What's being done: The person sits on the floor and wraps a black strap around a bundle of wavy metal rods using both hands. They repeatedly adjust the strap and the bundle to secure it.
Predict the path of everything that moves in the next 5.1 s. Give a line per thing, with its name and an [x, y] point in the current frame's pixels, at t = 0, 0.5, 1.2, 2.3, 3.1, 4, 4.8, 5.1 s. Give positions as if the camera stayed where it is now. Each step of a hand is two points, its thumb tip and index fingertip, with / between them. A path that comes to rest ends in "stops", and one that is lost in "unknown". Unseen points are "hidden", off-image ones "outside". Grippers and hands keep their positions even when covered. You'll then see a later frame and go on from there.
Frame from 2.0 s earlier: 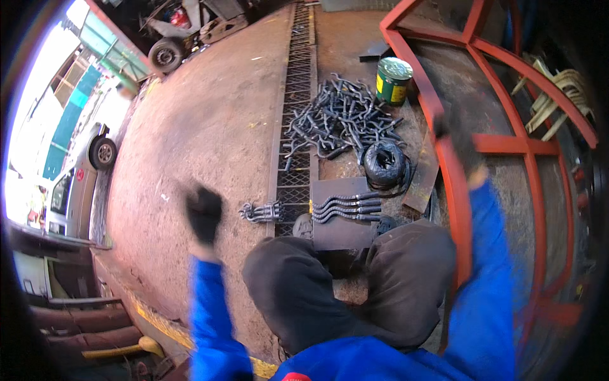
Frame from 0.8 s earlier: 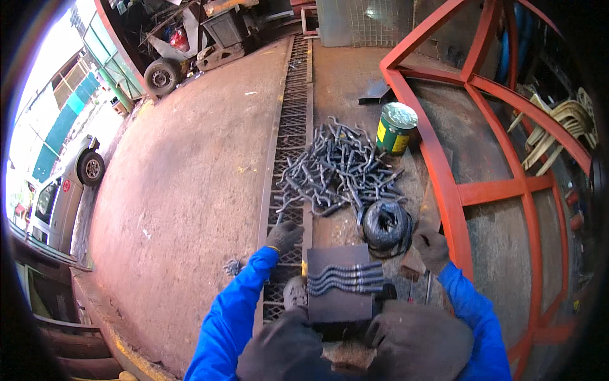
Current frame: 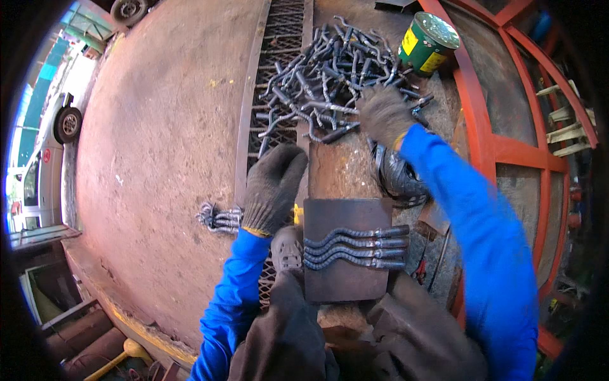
wavy metal rod: [338, 109] [334, 186] [351, 257] hidden hidden hidden hidden hidden
left hand: [305, 160]/[300, 152] [366, 210]/[369, 199] [292, 260]/[294, 249] [320, 257]/[319, 240] [316, 257]/[316, 242] [331, 210]/[330, 178] [309, 265]/[305, 256] [317, 265]/[311, 252]
right hand: [365, 112]/[367, 107] [374, 201]/[383, 150] [395, 262]/[386, 253] [383, 177]/[385, 167] [312, 141]/[317, 143] [336, 250]/[320, 200] [394, 273]/[389, 255] [400, 266]/[389, 254]

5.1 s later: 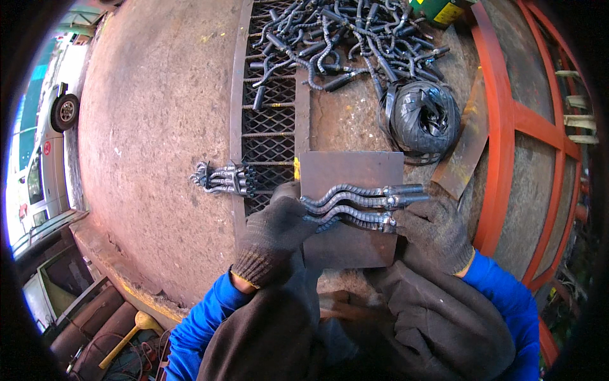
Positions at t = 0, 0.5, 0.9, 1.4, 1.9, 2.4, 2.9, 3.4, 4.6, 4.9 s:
wavy metal rod: [375, 52] [375, 52] [375, 52] [375, 52] [375, 52] [376, 49] [367, 48] [370, 188] [362, 232] [360, 225]
left hand: [317, 228]/[310, 214] [319, 236]/[296, 185] [326, 234]/[317, 188] [326, 233]/[316, 191] [326, 235]/[318, 191] [292, 209]/[280, 177] [284, 182]/[273, 164] [300, 198]/[297, 169] [297, 242]/[308, 230] [296, 243]/[308, 230]
right hand: [410, 233]/[399, 219] [402, 241]/[413, 186] [392, 240]/[396, 186] [393, 241]/[396, 189] [392, 243]/[397, 189] [380, 69]/[393, 63] [407, 57]/[400, 76] [425, 234]/[414, 210] [410, 249]/[411, 234] [411, 246]/[412, 230]

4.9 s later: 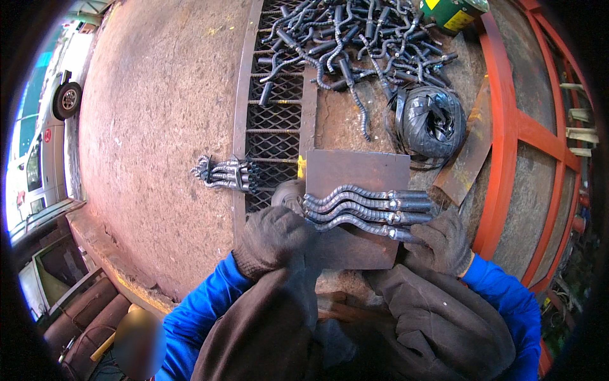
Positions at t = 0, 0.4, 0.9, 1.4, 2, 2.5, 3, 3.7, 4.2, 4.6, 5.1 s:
wavy metal rod: [356, 97] [356, 97] [356, 97] [356, 97] [356, 97] [352, 80] [356, 85] [393, 195] [387, 202] [383, 202] hidden
left hand: [297, 242]/[310, 229] [315, 228]/[320, 187] [331, 230]/[333, 181] [322, 215]/[335, 181] [326, 221]/[310, 175] [307, 150]/[305, 143] [308, 137]/[305, 127] [330, 201]/[329, 185] [321, 219]/[324, 198] [312, 223]/[316, 205] [308, 221]/[313, 207]
right hand: [412, 250]/[414, 233] [411, 247]/[414, 229] [395, 246]/[405, 190] [398, 242]/[407, 189] [364, 117]/[358, 110] [348, 104]/[349, 95] [341, 93]/[348, 93] [429, 206]/[430, 175] [420, 225]/[419, 202] [418, 220]/[417, 198] [383, 82]/[386, 75]

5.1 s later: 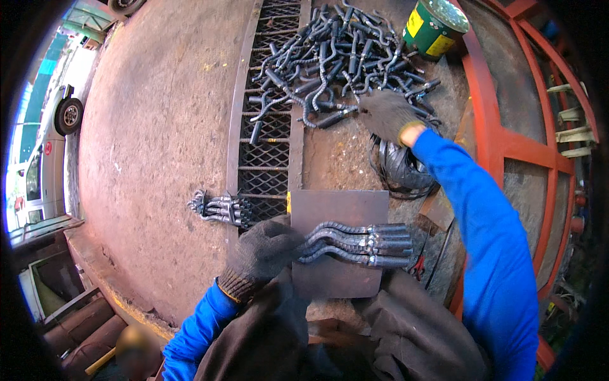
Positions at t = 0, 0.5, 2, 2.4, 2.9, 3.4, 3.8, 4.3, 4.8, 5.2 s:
wavy metal rod: hidden hidden [354, 273] [346, 266] [339, 251] [346, 252] hidden hidden hidden hidden
left hand: [295, 254]/[299, 242] [296, 254]/[297, 239] [291, 280]/[300, 265] [291, 276]/[292, 259] [305, 261]/[288, 244] [302, 260]/[290, 231] [300, 257]/[290, 232] [299, 261]/[292, 235] [298, 260]/[289, 234] [301, 261]/[291, 228]
right hand: [364, 117]/[367, 110] [354, 115]/[360, 102] [402, 286]/[399, 263] [400, 282]/[392, 264] [404, 264]/[389, 253] [397, 266]/[402, 241] [398, 267]/[412, 230] [398, 267]/[412, 230] [399, 264]/[413, 231] [409, 246]/[419, 215]

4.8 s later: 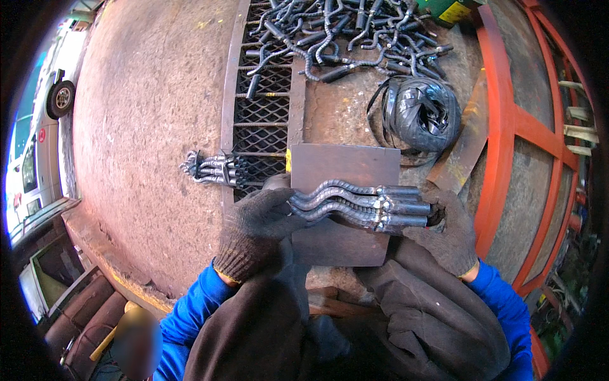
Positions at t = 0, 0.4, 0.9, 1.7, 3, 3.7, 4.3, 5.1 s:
wavy metal rod: [291, 47] [291, 47] [291, 47] [294, 47] [355, 250] [357, 239] [353, 225] [355, 220]
left hand: [299, 224]/[290, 194] [302, 225]/[292, 187] [290, 197]/[288, 183] [257, 182]/[254, 166] [294, 238]/[294, 223] [295, 243]/[296, 232] [294, 227]/[290, 220] [290, 227]/[271, 209]
right hand: [408, 234]/[425, 198] [421, 215]/[433, 181] [341, 98]/[341, 90] [291, 38]/[304, 39] [397, 268]/[390, 250] [407, 262]/[410, 238] [409, 250]/[410, 233] [408, 246]/[416, 234]

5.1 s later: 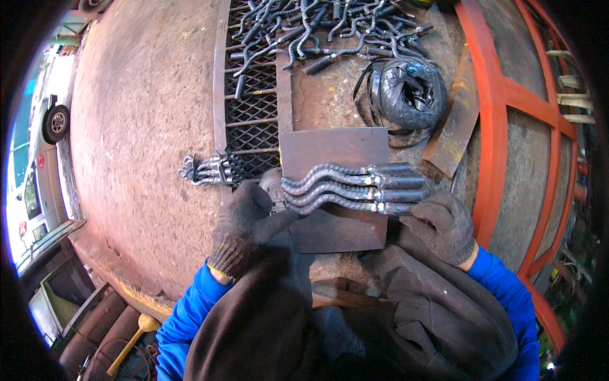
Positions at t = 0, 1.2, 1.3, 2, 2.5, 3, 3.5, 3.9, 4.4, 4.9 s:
roll of black plastic strap: [406, 95] [406, 95] [406, 95] [406, 95] [406, 95] [406, 95] [406, 95] [393, 98] [429, 92] [500, 120]
left hand: [287, 218]/[267, 202] [362, 220]/[369, 163] [361, 220]/[369, 163] [364, 219]/[368, 167] [377, 223]/[380, 164] [369, 223]/[372, 168] [374, 223]/[374, 166] [373, 226]/[368, 155] [347, 140]/[350, 97] [469, 200]/[532, 70]
right hand: [409, 226]/[414, 212] [398, 200]/[386, 187] [398, 202]/[387, 187] [385, 197]/[393, 162] [416, 182]/[392, 160] [416, 165]/[404, 153] [415, 159]/[405, 151] [384, 155]/[388, 148] [487, 117]/[487, 112] unknown

